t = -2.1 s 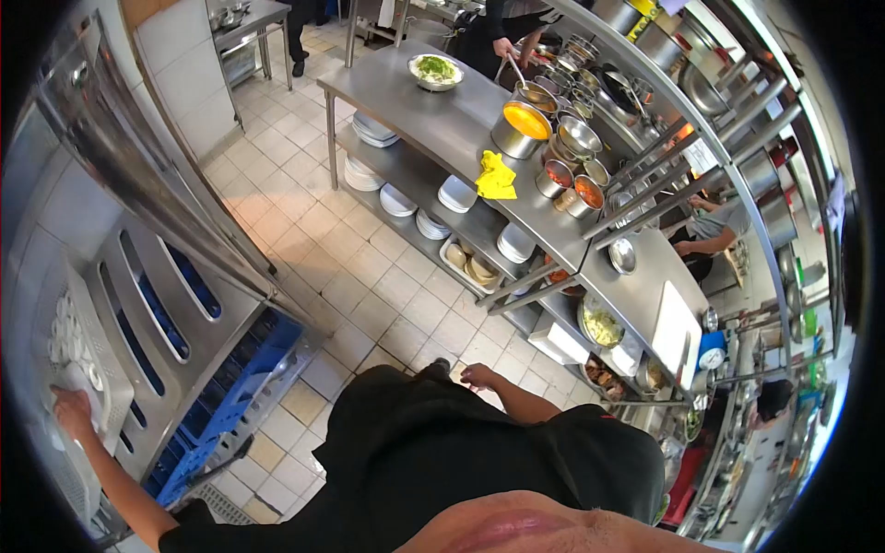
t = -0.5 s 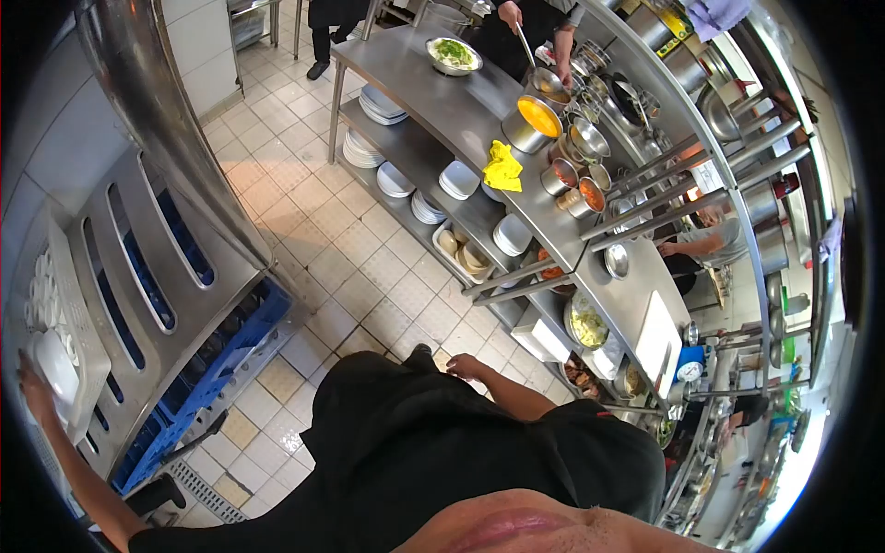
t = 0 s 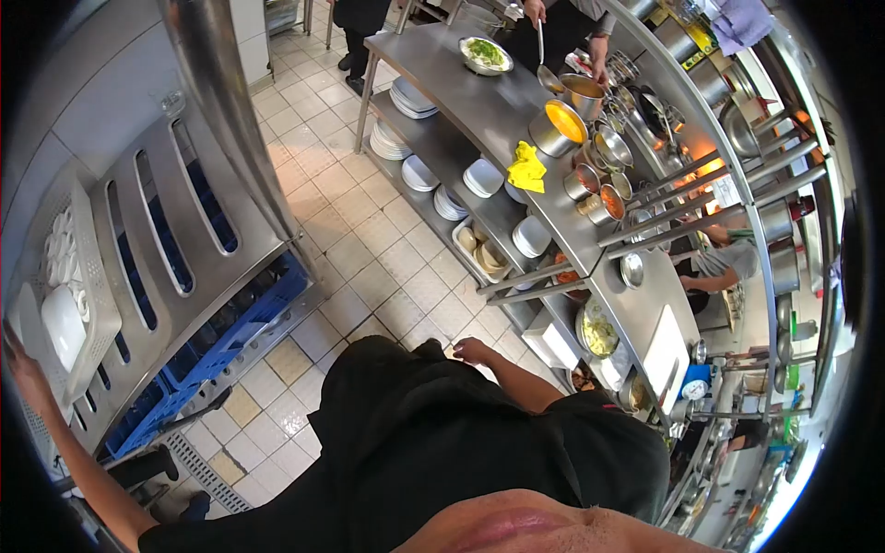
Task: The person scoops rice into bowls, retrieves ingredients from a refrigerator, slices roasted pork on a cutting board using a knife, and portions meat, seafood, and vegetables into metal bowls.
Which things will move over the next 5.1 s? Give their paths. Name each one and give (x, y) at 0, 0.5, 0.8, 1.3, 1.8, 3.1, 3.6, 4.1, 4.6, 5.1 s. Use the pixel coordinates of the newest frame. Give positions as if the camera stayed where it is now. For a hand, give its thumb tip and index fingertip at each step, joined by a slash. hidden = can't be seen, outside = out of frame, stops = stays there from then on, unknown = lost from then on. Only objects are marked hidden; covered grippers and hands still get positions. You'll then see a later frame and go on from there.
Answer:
white bowl: (30, 332) hidden hidden (478, 352) (648, 326) (689, 324) stops
right hand: (452, 355)/(453, 351) (449, 358)/(447, 352) (462, 358)/(466, 354) (573, 394)/(574, 387) (579, 449)/(574, 447) (640, 551)/(636, 552) (542, 533)/(533, 533) outside outside outside

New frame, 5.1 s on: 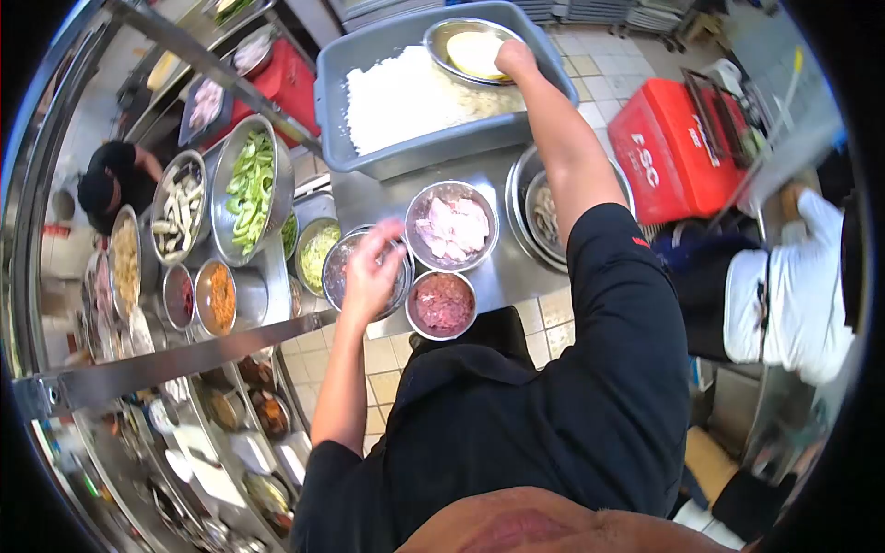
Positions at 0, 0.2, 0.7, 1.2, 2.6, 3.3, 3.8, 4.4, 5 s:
yellow plastic scoop bowl: (476, 53) (466, 44) (416, 110) (397, 106) (454, 20) (534, 29) (493, 85) (428, 115) (388, 20)
perforated steel bowl: (467, 53) (467, 53) (467, 53) (467, 53) (467, 53) (478, 54) (390, 35) (320, 64) (357, 75)
left hand: (399, 253)/(400, 232) (395, 171)/(381, 149) (398, 155)/(382, 146) (399, 155)/(384, 150) outside/(376, 0) (434, 50)/(428, 50) (351, 57)/(347, 58) (292, 103)/(285, 99) (325, 109)/(327, 98)
right hand: (501, 56)/(504, 55) (493, 43)/(490, 40) (413, 86)/(401, 73) (416, 87)/(400, 77) (467, 22)/(453, 25) (564, 44)/(554, 19) (532, 91)/(511, 60) (456, 91)/(428, 90) (433, 18)/(411, 6)

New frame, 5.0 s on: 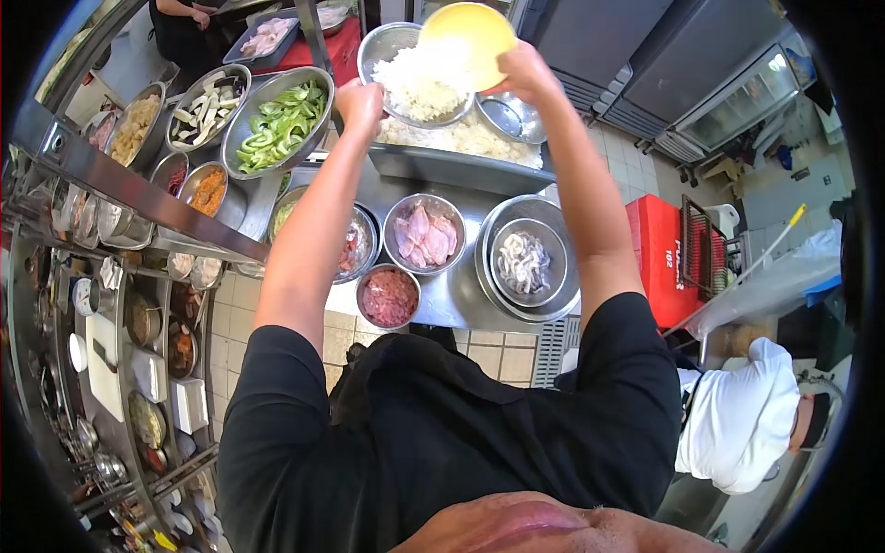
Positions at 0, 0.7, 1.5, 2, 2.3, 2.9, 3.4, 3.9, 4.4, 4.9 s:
yellow plastic scoop bowl: (467, 46) (318, 177) hidden hidden hidden hidden hidden hidden hidden hidden
perforated steel bowl: (415, 76) (339, 283) (84, 339) (54, 296) (59, 297) (59, 300) (61, 295) (61, 294) (83, 335) (111, 368)
shiny steel bowl: (514, 113) (480, 111) (237, 231) hidden hidden hidden hidden hidden hidden hidden
left hand: (378, 89)/(383, 82) (322, 278)/(323, 271) (90, 370)/(87, 367) (56, 317)/(56, 314) (60, 317)/(62, 316) (57, 318)/(62, 315) (55, 318)/(64, 317) (60, 321)/(64, 314) (82, 370)/(82, 369) (112, 398)/(111, 394)
right hand: (494, 61)/(484, 45) (497, 138)/(505, 122) (216, 356)/(217, 354) (185, 310)/(190, 309) (183, 308)/(187, 307) (151, 337)/(155, 334) (101, 315)/(104, 310) (98, 309)/(102, 303) (177, 211)/(202, 190) (178, 196)/(206, 188)

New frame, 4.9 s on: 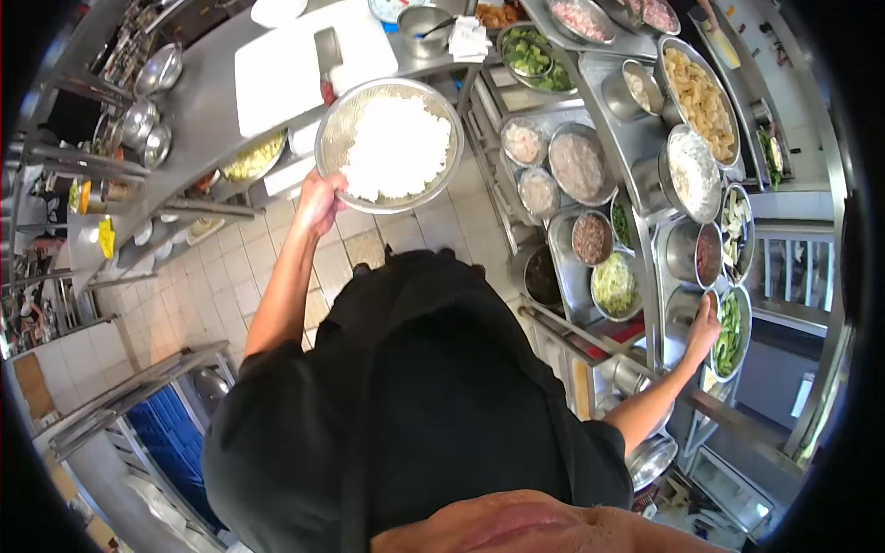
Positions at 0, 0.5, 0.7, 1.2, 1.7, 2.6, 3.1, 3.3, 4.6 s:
perforated steel bowl: (390, 145) (330, 202) (295, 220) (196, 235) (119, 273) (80, 259) stops
handful of diced carrots: hidden (521, 229) (288, 211) (198, 237) (123, 277) (82, 258) (79, 254) (79, 254) hidden
steel pot with yellow residue: hidden hidden hidden hidden (81, 169) (81, 169) (80, 169) (89, 162) (64, 180)
left hand: (347, 180)/(346, 168) (292, 234)/(298, 210) (261, 252)/(266, 228) (186, 269)/(186, 255) (124, 301)/(125, 297) (83, 274)/(88, 270) (82, 185)/(86, 188) (89, 175)/(91, 175) (59, 187)/(59, 184)
right hand: (707, 296)/(702, 307) (548, 188)/(540, 197) (264, 194)/(275, 202) (124, 215)/(130, 219) (154, 229)/(152, 221) (183, 259)/(187, 256) (90, 233)/(95, 234) (86, 223)/(91, 225) (89, 194)/(92, 198)

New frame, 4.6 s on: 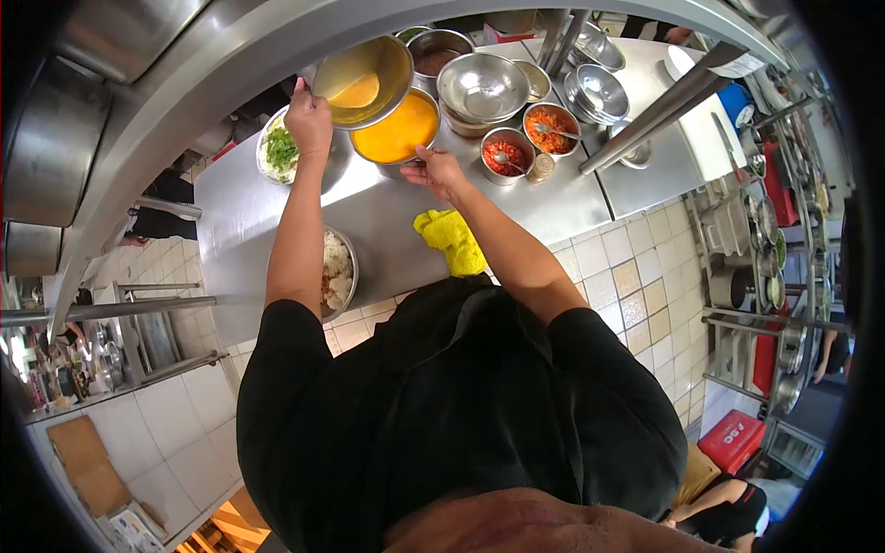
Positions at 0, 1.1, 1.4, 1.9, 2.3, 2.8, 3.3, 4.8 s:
steel pot with yellow residue: (361, 80) (364, 67) (360, 64) (359, 58) (357, 54) (346, 103) (638, 201) (771, 443)
left hand: (317, 93)/(315, 86) (322, 88)/(323, 94) (319, 84)/(319, 92) (318, 76)/(315, 87) (317, 80)/(318, 84) (338, 146)/(327, 149) (614, 199)/(613, 190) (767, 432)/(766, 431)
right hand: (419, 145)/(414, 156) (492, 198)/(482, 210) (494, 199)/(485, 211) (497, 199)/(489, 211) (520, 209)/(512, 218) (644, 252)/(636, 253) (682, 316)/(678, 314) (755, 449)/(754, 454)

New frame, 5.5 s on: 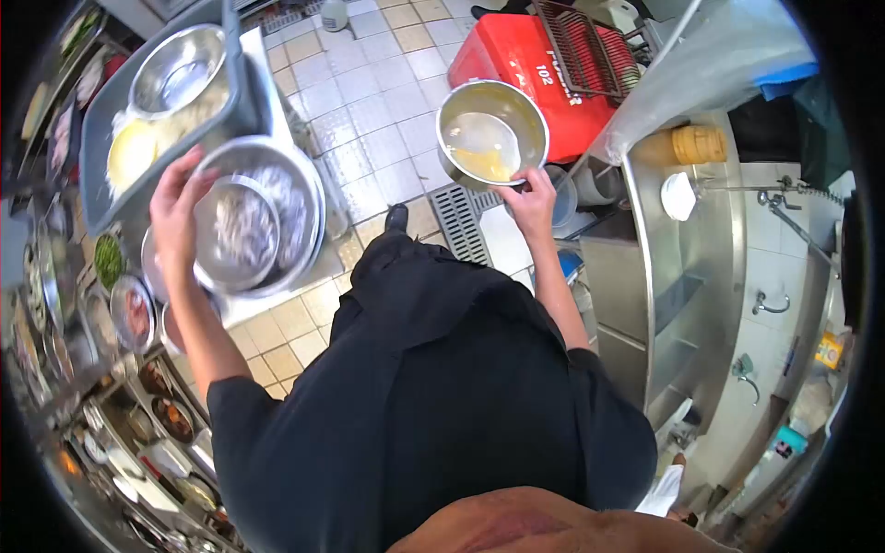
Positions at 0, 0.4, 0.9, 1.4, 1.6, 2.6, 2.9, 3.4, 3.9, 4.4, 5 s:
steel pot with yellow residue: (491, 134) (452, 30) outside outside (159, 8) hidden hidden hidden hidden hidden hidden
left hand: (201, 175)/(201, 156) (228, 52)/(228, 40) (175, 12)/(169, 13) (124, 6)/(120, 10) (117, 14)/(116, 24) unknown
right hand: (500, 188)/(520, 185) (472, 42)/(485, 40) outside outside outside (152, 4)/(153, 7) (154, 23)/(154, 28) (140, 17)/(145, 18) (172, 10)/(175, 12) (147, 9)/(153, 8) (176, 8)/(191, 7)

